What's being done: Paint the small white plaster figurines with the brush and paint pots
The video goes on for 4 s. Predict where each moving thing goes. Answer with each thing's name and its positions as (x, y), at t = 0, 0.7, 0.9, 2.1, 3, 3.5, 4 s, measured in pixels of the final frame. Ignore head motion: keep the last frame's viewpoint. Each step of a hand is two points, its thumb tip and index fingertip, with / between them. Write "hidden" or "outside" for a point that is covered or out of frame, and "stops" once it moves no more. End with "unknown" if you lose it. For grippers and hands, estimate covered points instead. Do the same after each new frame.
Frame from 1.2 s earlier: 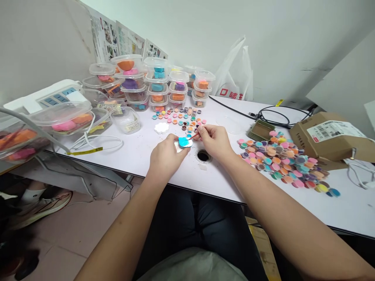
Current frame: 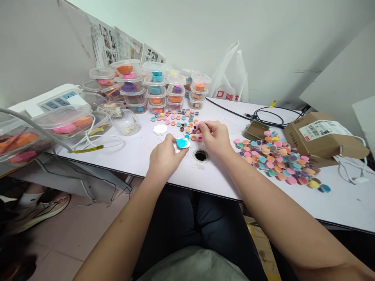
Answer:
right hand: (199, 122)/(196, 131) (190, 127)/(189, 135) (196, 120)/(193, 129) (193, 121)/(192, 133) (195, 120)/(196, 136) (193, 122)/(194, 134) (194, 121)/(192, 133)

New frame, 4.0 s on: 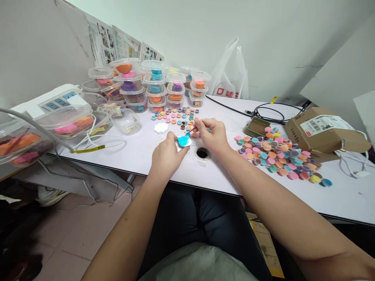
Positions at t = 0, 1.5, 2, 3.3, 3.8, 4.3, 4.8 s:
left hand: (186, 148)/(177, 143) (187, 148)/(177, 142) (187, 148)/(177, 143) (196, 148)/(179, 151) (189, 149)/(182, 138) (182, 145)/(173, 137) (181, 148)/(173, 138)
right hand: (195, 119)/(193, 132) (189, 124)/(189, 132) (196, 120)/(193, 132) unknown

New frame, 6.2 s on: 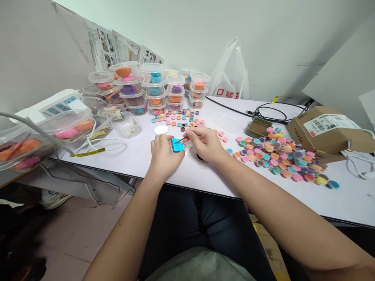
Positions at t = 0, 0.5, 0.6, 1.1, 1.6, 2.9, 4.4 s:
thin red paintbrush: (183, 139) (188, 135) (195, 131) (186, 134) (187, 134) (185, 138) (189, 131)
right hand: (188, 131)/(184, 139) (193, 125)/(190, 135) (198, 122)/(194, 132) (187, 127)/(187, 135) (193, 120)/(190, 131) (191, 131)/(186, 138) (192, 120)/(190, 131)

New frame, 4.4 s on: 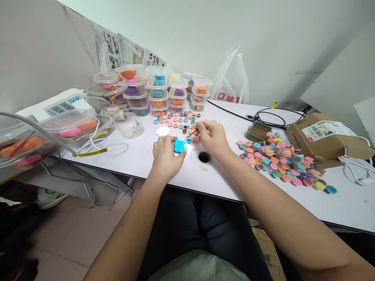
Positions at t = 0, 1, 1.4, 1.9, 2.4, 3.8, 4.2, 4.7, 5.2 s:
thin red paintbrush: (192, 133) (190, 142) (188, 141) (188, 144) (189, 142) (188, 147) stops
right hand: (196, 122)/(193, 133) (195, 134)/(190, 142) (192, 136)/(188, 144) (192, 138)/(189, 146) (191, 139)/(189, 144) (191, 142)/(190, 149) (191, 144)/(189, 150) (192, 144)/(190, 151) (194, 144)/(193, 151)

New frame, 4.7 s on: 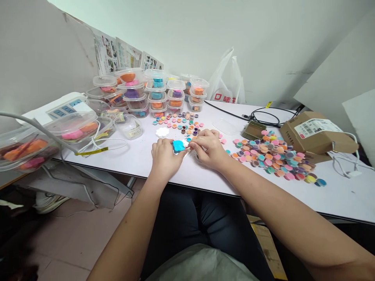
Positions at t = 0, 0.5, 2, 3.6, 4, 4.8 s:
thin red paintbrush: (187, 148) (189, 147) (191, 139) (189, 137) (190, 135) (187, 141)
left hand: (186, 149)/(175, 144) (186, 149)/(175, 144) (184, 151)/(176, 141) (183, 147)/(176, 139) (183, 144)/(180, 137) (182, 142)/(180, 136)
right hand: (191, 143)/(189, 150) (193, 143)/(192, 150) (196, 132)/(193, 140) (196, 137)/(191, 140) (199, 134)/(193, 137) (193, 144)/(189, 145)

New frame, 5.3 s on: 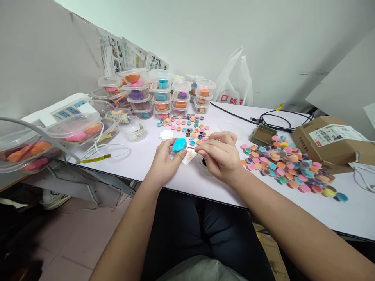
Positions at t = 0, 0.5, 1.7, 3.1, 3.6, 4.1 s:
blue-painted plaster figurine: (179, 144) hidden (184, 150) (183, 148) (174, 155) (169, 156)
thin red paintbrush: (192, 148) (190, 152) (189, 146) (224, 131) stops
right hand: (199, 150)/(194, 151) (196, 152)/(193, 155) (197, 139)/(191, 146) (242, 115)/(225, 128) (245, 115)/(228, 128) (243, 114)/(229, 126)

